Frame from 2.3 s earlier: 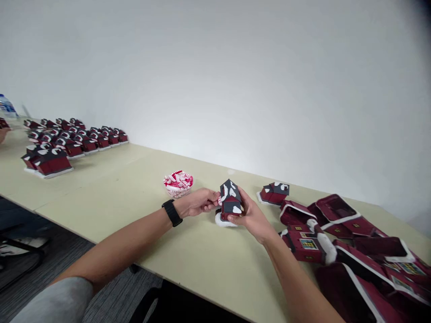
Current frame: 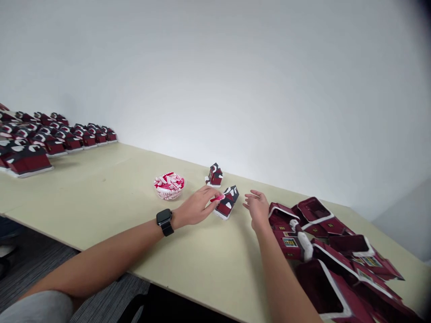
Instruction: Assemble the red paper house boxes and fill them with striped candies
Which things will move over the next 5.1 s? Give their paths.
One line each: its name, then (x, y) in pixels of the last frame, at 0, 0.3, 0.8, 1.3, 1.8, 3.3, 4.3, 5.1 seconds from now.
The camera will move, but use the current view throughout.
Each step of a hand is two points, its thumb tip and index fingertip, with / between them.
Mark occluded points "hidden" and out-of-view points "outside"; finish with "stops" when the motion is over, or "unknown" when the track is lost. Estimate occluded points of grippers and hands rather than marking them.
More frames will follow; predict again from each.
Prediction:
red paper house box: (215, 175) (215, 175) (210, 176) (223, 166) (230, 206) (227, 210) stops
red and white striped candy piece: (218, 198) (218, 201) (208, 195) (203, 183) (220, 200) (225, 199) (227, 201) (225, 203)
left hand: (219, 199)/(223, 200) (220, 203)/(220, 200) (212, 195)/(209, 199) (207, 183)/(203, 186) (222, 204)/(223, 199) (219, 205)/(226, 204) (224, 199)/(230, 195) (224, 201)/(231, 197)
right hand: (248, 198)/(250, 192) (241, 194)/(243, 188) (210, 170)/(215, 168) (228, 165)/(232, 163) (233, 197)/(234, 194) (232, 199)/(225, 199) (233, 200)/(229, 194) (230, 205)/(228, 194)

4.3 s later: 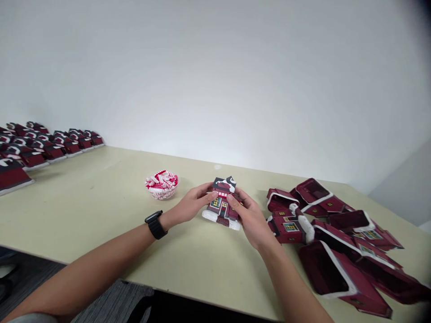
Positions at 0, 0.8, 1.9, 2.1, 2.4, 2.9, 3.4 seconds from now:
red paper house box: hidden hidden hidden hidden hidden (224, 192) (189, 211)
red paper house box: (223, 203) (222, 205) (223, 207) (224, 207) (235, 195) (251, 195) (213, 217)
red and white striped candy piece: (222, 195) (220, 197) (223, 200) (223, 200) (235, 188) hidden hidden
left hand: (218, 194)/(225, 188) (218, 195)/(226, 190) (224, 199)/(229, 189) (223, 200)/(228, 185) (214, 189)/(216, 176) (234, 192)/(230, 176) (198, 207)/(196, 189)
right hand: (228, 193)/(224, 187) (225, 199)/(223, 188) (225, 203)/(223, 187) (226, 203)/(224, 189) (241, 190)/(243, 179) (244, 190)/(262, 180) (215, 219)/(218, 192)

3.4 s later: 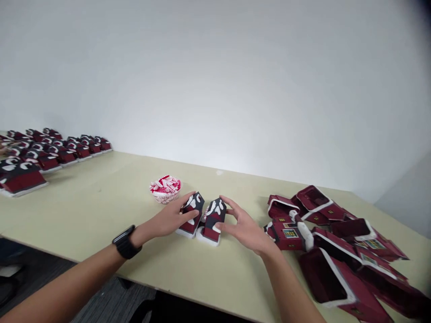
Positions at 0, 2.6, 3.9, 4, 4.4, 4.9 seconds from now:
red paper house box: (338, 284) (338, 284) (323, 295) (310, 289) (274, 275) (275, 270)
red paper house box: hidden (379, 234) (328, 210) (318, 207) (280, 196) (269, 190)
left hand: (199, 210)/(198, 193) (191, 182)/(190, 165) outside/(344, 307) (306, 296)/(322, 288) (273, 258)/(285, 254) (274, 260)/(285, 250)
right hand: (216, 222)/(219, 197) (227, 214)/(221, 208) (327, 192)/(332, 192) unknown

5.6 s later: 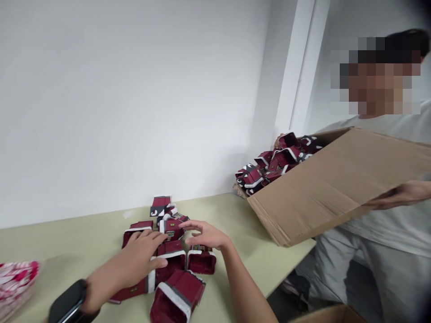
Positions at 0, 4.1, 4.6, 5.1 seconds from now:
large cardboard box: (337, 184) (337, 184) (287, 174) (280, 178)
left hand: (164, 258)/(169, 236) (136, 233)/(136, 217) (136, 234)/(136, 217) unknown
right hand: (186, 244)/(180, 228) (204, 229)/(202, 222) (250, 239)/(258, 232) (247, 246)/(256, 237)

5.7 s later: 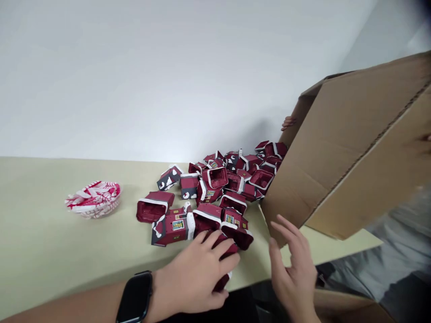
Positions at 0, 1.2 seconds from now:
red paper house box: (217, 269) (179, 247)
left hand: (229, 292)/(237, 264) (226, 286)/(234, 277)
right hand: (272, 239)/(272, 223) (241, 198)/(241, 190)

